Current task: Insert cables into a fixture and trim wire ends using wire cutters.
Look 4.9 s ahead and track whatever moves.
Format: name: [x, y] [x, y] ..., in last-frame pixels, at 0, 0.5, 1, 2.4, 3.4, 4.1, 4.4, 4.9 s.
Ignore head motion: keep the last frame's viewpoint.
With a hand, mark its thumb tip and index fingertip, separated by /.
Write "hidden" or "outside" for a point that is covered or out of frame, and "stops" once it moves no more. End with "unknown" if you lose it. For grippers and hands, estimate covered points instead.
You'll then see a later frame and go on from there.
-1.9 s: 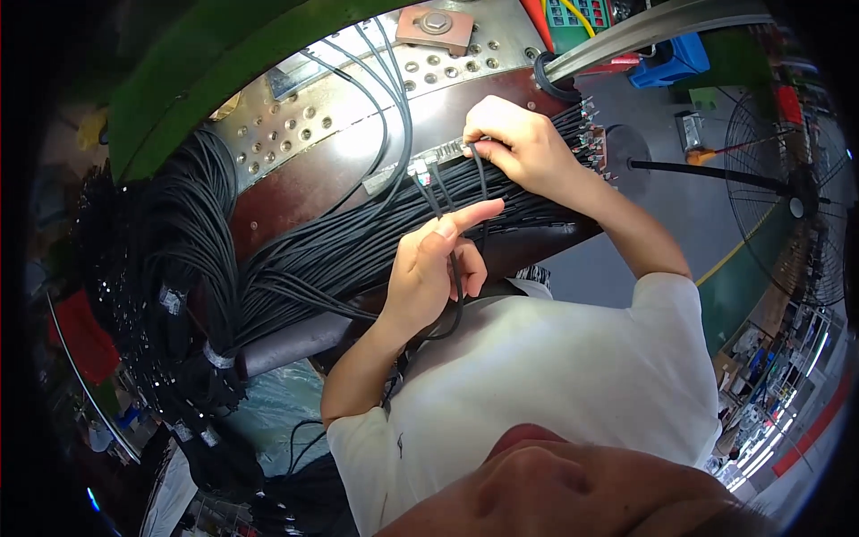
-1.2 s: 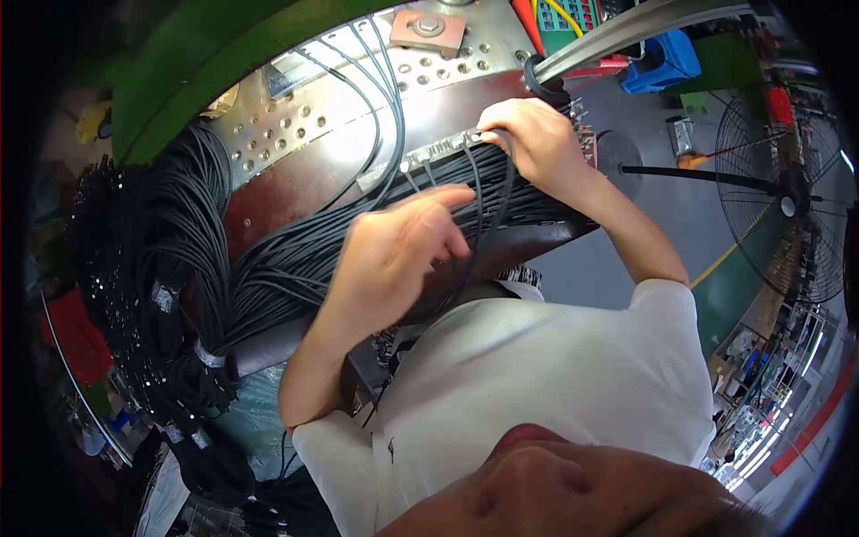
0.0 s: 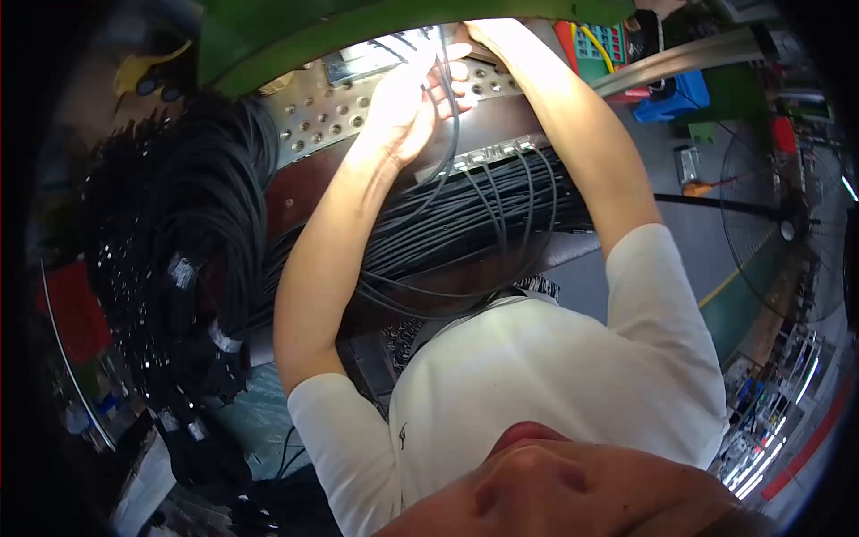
slotted metal fixture bar: [489, 154] [489, 154] [466, 169] hidden hidden hidden hidden hidden
slotted metal fixture bar: hidden [413, 65] [425, 116] stops
bunch of black cables: [513, 235] [513, 235] [513, 235] [436, 147] [440, 157] stops
black plastic comb-shaped runner: hidden [406, 71] [440, 127] [440, 127] [440, 127] [440, 127] [440, 127] [471, 136]
left hand: [418, 53]/[452, 59] [278, 197]/[295, 236] [395, 200]/[422, 215] [363, 62]/[360, 42] [376, 344]/[372, 341] [356, 318]/[348, 305] [411, 342]/[404, 323] [403, 268]/[410, 231]
right hand: [450, 32]/[464, 44] [458, 85]/[442, 78] [484, 166]/[473, 150] [430, 50]/[423, 40] [595, 234]/[596, 215] [559, 242]/[555, 227] [577, 254]/[577, 236] [508, 136]/[516, 117]

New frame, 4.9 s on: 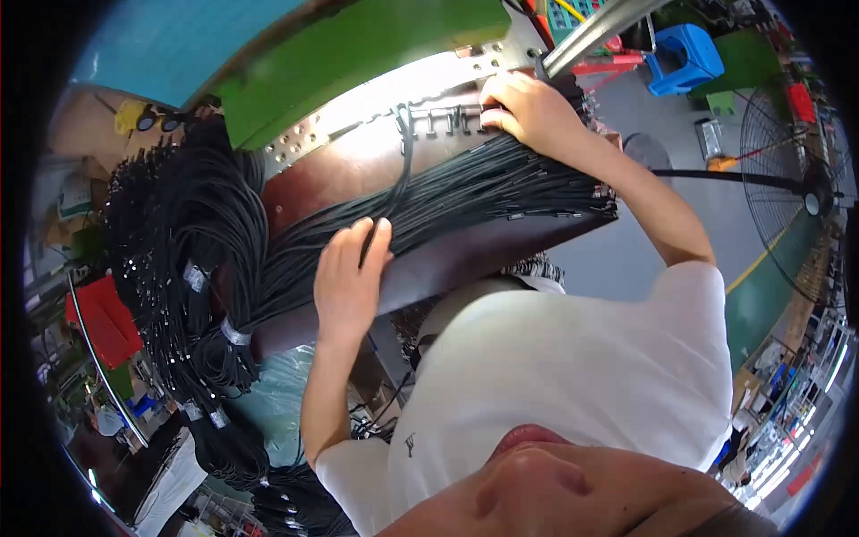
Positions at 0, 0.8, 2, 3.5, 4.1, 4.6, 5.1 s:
slotted metal fixture bar: [409, 106] [409, 106] [409, 106] [447, 150] [451, 143] [455, 144] [448, 146]
bunch of black cables: hidden [577, 153] [443, 204] [406, 251] [429, 243] [466, 236] [475, 227]
left hand: [388, 254]/[388, 218] [577, 163]/[581, 171] [442, 196]/[472, 203] [296, 188]/[344, 174] [348, 232]/[358, 196] [398, 205]/[407, 175] [430, 196]/[430, 159]
right hand: [489, 114]/[494, 93] [529, 255]/[519, 236] [466, 161]/[457, 135] [462, 153]/[454, 139] [503, 122]/[482, 109] [507, 143]/[498, 140] [495, 147]/[467, 139]

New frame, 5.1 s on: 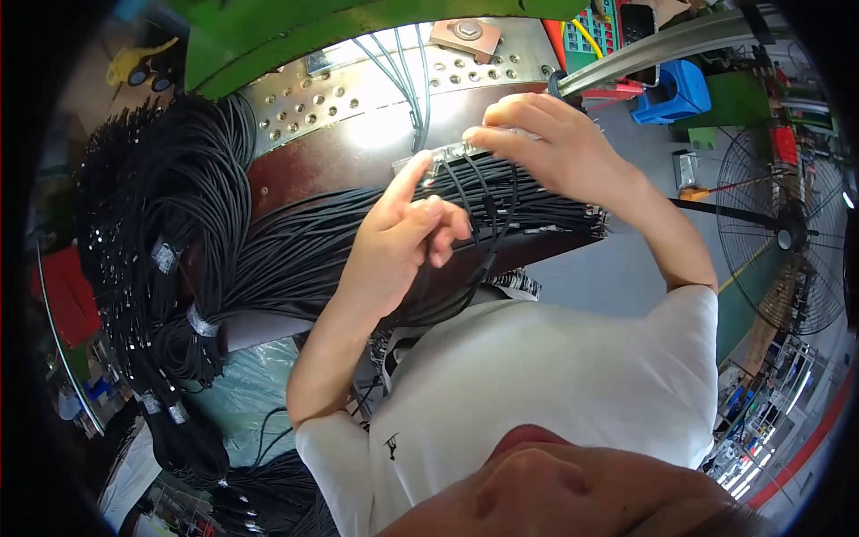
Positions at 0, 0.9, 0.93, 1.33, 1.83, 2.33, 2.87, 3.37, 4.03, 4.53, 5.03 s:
slotted metal fixture bar: hidden hidden hidden hidden hidden [366, 40] [398, 91] [411, 93] [428, 96] stops
slotted metal fixture bar: [463, 149] [470, 146] [470, 146] [471, 146] [467, 150] [467, 150] [467, 150] [391, 80] hidden hidden hidden
bunch of black cables: [419, 128] [419, 128] [419, 128] [419, 128] [417, 120] [402, 169] hidden hidden hidden hidden hidden
bunch of black cables: [476, 235] [505, 231] [506, 225] [495, 236] [495, 236] [495, 236] [495, 236] [457, 183] [406, 161] [401, 168] [396, 171]
black plastic comb-shaped runner: hidden hidden hidden hidden hidden [360, 54] [403, 100] [416, 99] [434, 97] stops
left hand: [442, 198]/[438, 159] [513, 279]/[507, 235] [508, 264]/[500, 216] [418, 188]/[428, 186] [406, 41]/[435, 51] [391, 110]/[421, 135] [87, 225]/[112, 202] [468, 162]/[498, 177] [329, 45]/[334, 36] [341, 46]/[334, 25] [348, 326]/[340, 314]
right hand: [508, 157]/[484, 145] [535, 134]/[532, 120] [529, 135]/[526, 123] [519, 144]/[514, 134] [457, 22]/[453, 12] [399, 51]/[399, 43] [436, 103]/[430, 80] [431, 82]/[416, 67] [406, 28]/[402, 13] [414, 12]/[417, 5] [573, 244]/[574, 223]

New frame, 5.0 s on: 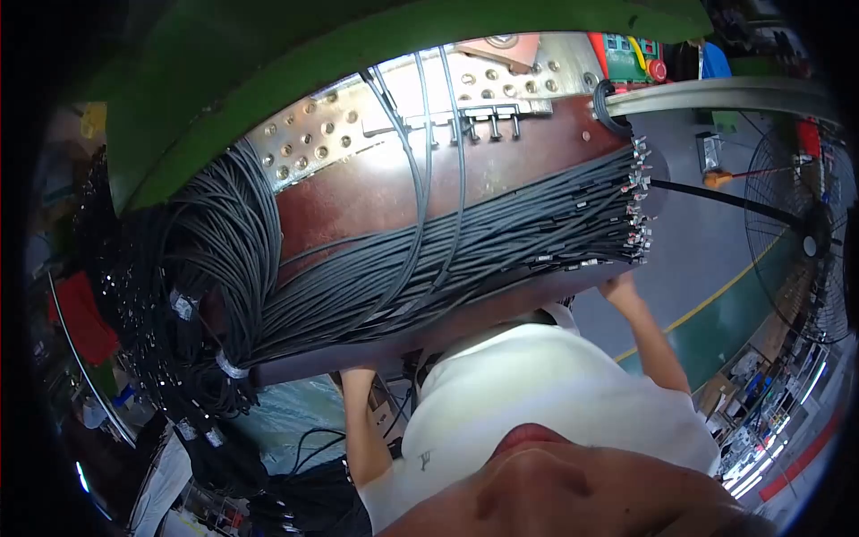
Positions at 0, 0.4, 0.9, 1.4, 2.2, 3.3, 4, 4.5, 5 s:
slotted metal fixture bar: [456, 114] [456, 114] [456, 114] [456, 114] [456, 114] [456, 114] [456, 114] [490, 174] [488, 171]
bunch of black cables: hidden hidden hidden hidden [571, 218] [471, 259] [464, 299] [477, 307] [488, 300]
black plastic comb-shaped runner: [464, 122] [464, 122] [464, 122] [436, 137] hidden hidden hidden hidden hidden
left hand: [380, 345]/[371, 332] [367, 328]/[362, 316] [396, 340]/[388, 319] [494, 300]/[476, 222] [574, 240]/[547, 239] [474, 252]/[490, 234] [458, 259]/[502, 268] [461, 254]/[513, 266] [480, 247]/[530, 265]
right hand: [606, 252]/[606, 230] [582, 249]/[579, 233] [590, 261]/[596, 245] [467, 135]/[471, 92] [600, 272]/[604, 262] [493, 257]/[480, 230] [490, 198]/[480, 190] [504, 188]/[508, 180] [501, 190]/[507, 179]

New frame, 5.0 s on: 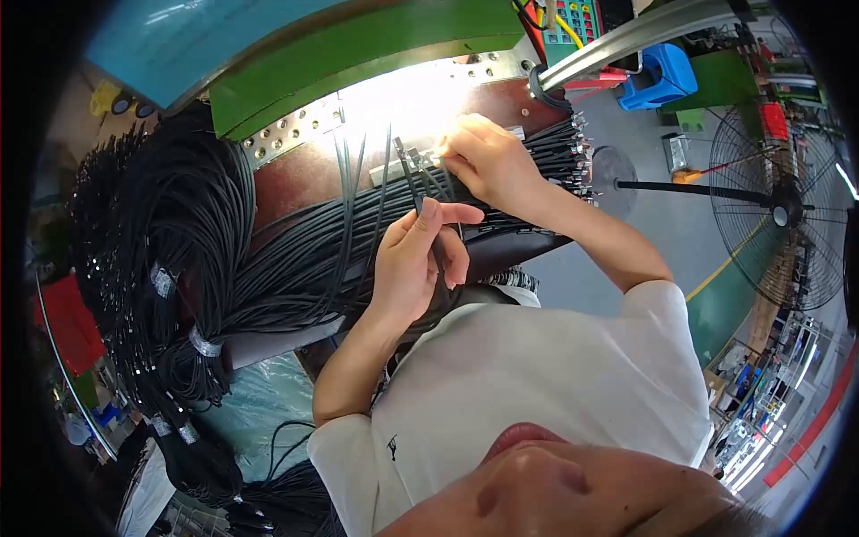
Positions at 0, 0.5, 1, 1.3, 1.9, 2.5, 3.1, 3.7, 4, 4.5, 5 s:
slotted metal fixture bar: [440, 152] [440, 154] [444, 152] [447, 152] [452, 150] [450, 147] [450, 147] [377, 82] hidden hidden hidden
bunch of black cables: [354, 195] [354, 195] [354, 195] [354, 195] [354, 195] [375, 129] [237, 214] hidden hidden hidden hidden
bunch of black cables: [436, 248] [436, 253] [444, 253] [462, 250] [475, 218] [474, 214] [474, 214] [445, 190] [345, 136] [375, 140] [380, 138]
black plastic comb-shaped runner: hidden hidden hidden hidden hidden hidden [386, 93] [392, 119] stops
left hand: [425, 197]/[476, 219] [415, 195]/[470, 214] [438, 206]/[463, 224] [466, 198]/[483, 246] [384, 166]/[393, 172] [363, 59]/[396, 67] [185, 249]/[204, 272] [425, 158]/[455, 181] [340, 38]/[339, 58] [322, 57]/[328, 38] [319, 61]/[302, 51]
right hand: [450, 162]/[454, 151] [448, 158]/[452, 148] [492, 152]/[479, 143] [483, 146]/[477, 136] [499, 145]/[497, 137] [409, 9]/[414, 23] [399, 89]/[390, 73] [396, 92]/[381, 71] [389, 20]/[380, 2] [388, 38]/[384, 27] [409, 35]/[413, 35]

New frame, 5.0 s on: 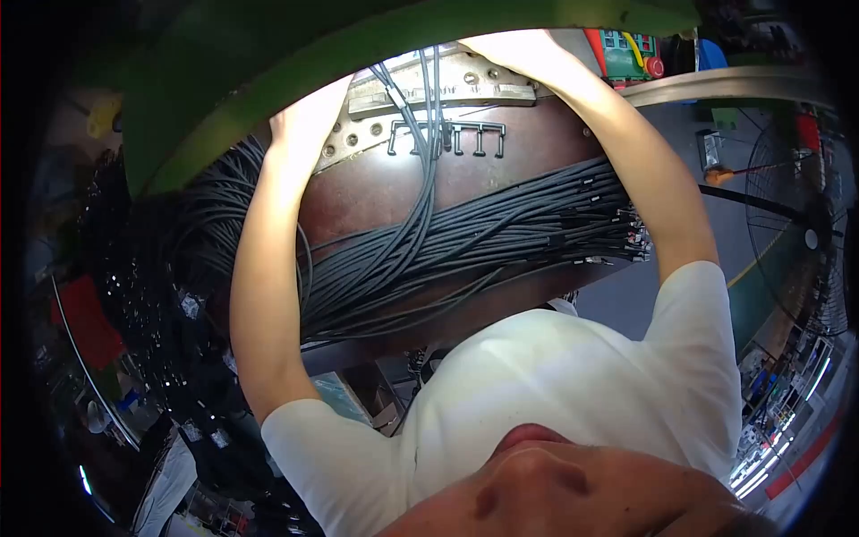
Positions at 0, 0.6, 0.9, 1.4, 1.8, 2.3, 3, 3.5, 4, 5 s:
slotted metal fixture bar: [443, 95] [443, 95] [443, 95] [443, 95] [443, 95] [443, 95] [447, 128] [494, 168] stops
bunch of black cables: [429, 154] [428, 185] stops
bunch of black cables: hidden hidden hidden hidden hidden hidden [619, 229] [507, 238] [484, 287] [487, 279]
black plastic comb-shaped runner: [447, 134] [447, 134] [447, 134] [447, 134] [455, 132] [688, 175] hidden hidden hidden hidden
left hand: [356, 61]/[334, 50] [385, 326]/[371, 312] [382, 317]/[370, 301] [405, 328]/[391, 312] [498, 279]/[486, 206] [411, 256]/[422, 238] [637, 241]/[617, 248] [520, 240]/[535, 226] [474, 256]/[503, 259] [469, 252]/[511, 256]
right hand: [460, 35]/[462, 33] [578, 260]/[576, 242] [580, 248]/[578, 231] [594, 260]/[598, 245] [494, 139]/[501, 118] [683, 158]/[683, 133] [475, 120]/[469, 103] [568, 175]/[565, 164] [505, 186]/[497, 181] [504, 177]/[503, 167]

